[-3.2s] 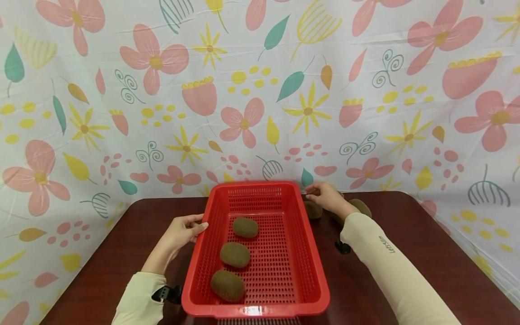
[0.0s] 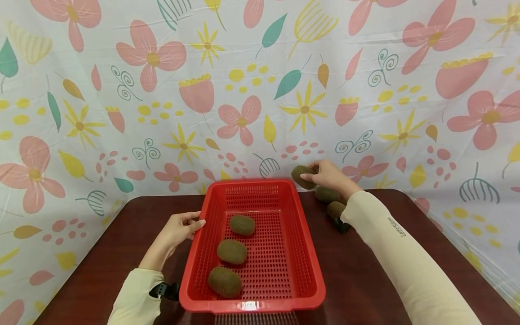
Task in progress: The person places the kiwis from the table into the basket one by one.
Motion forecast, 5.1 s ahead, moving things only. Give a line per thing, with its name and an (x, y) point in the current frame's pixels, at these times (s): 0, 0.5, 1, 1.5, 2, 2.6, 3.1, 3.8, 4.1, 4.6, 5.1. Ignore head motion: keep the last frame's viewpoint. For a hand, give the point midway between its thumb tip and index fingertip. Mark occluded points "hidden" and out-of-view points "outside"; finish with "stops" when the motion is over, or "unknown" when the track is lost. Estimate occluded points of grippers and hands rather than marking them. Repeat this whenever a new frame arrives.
brown kiwi: (304, 177) (284, 170) (265, 176) (263, 193) (268, 208) (272, 212) stops
right hand: (313, 173) (294, 166) (272, 174) (273, 192) (273, 204) (277, 205) (279, 202) (293, 174) (313, 177) (339, 192) (346, 203)

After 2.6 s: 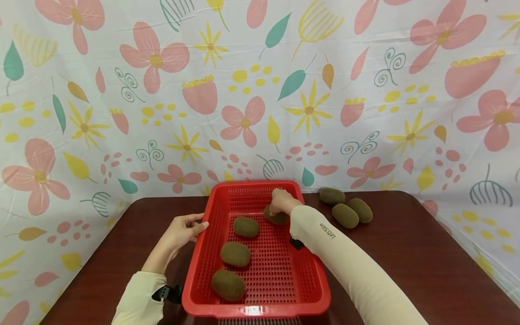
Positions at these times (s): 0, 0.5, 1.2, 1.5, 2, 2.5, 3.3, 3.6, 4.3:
right hand: (281, 207) (282, 204) (297, 176) (318, 178) (344, 195) (351, 205) (345, 212) (345, 214) unknown

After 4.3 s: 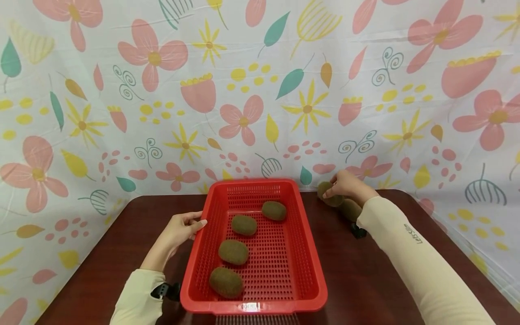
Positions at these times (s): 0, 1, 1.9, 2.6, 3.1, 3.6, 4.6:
brown kiwi: hidden (275, 180) (271, 222) (274, 230) stops

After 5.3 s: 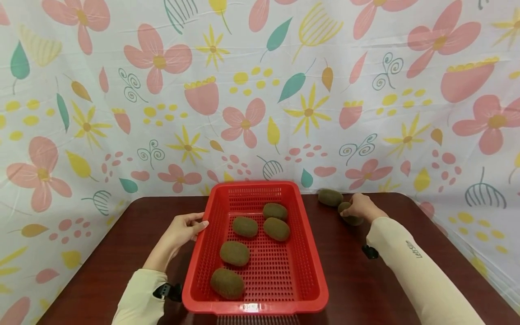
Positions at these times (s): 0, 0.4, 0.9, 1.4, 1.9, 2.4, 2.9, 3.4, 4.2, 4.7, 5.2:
brown kiwi: (350, 214) (346, 210) (338, 200) (324, 190) (308, 183) (285, 185) (265, 187) (254, 197) (250, 208) (249, 214) (249, 215)
right hand: (355, 212) (354, 208) (342, 195) (331, 184) (315, 180) (291, 180) (271, 184) (261, 193) (255, 205) stops

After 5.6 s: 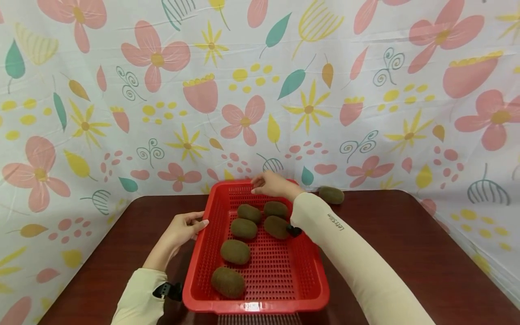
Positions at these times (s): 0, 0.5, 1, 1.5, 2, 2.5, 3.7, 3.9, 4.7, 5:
brown kiwi: (331, 195) (331, 195) (331, 195) (331, 195) (329, 194) (329, 196) (331, 193) (331, 191) (328, 186) (324, 182)
right hand: (260, 188) (286, 170) (324, 174) (336, 184) (334, 188) (336, 193) (339, 191) (339, 190) (335, 183) (330, 179)

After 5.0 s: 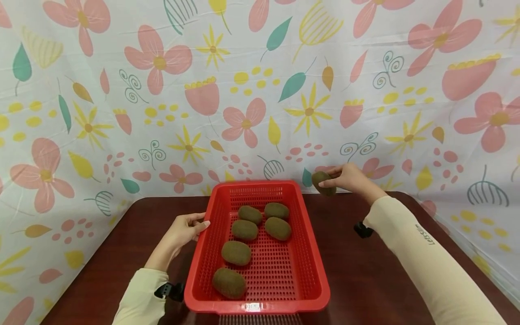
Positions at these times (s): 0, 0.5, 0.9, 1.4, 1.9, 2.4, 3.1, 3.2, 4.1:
brown kiwi: (324, 183) (312, 178) (303, 178) (292, 180) (276, 193) (263, 213) (262, 234) (262, 235) (266, 249)
right hand: (330, 180) (320, 175) (310, 175) (299, 177) (283, 190) (270, 210) (266, 230) (265, 233) (268, 246)

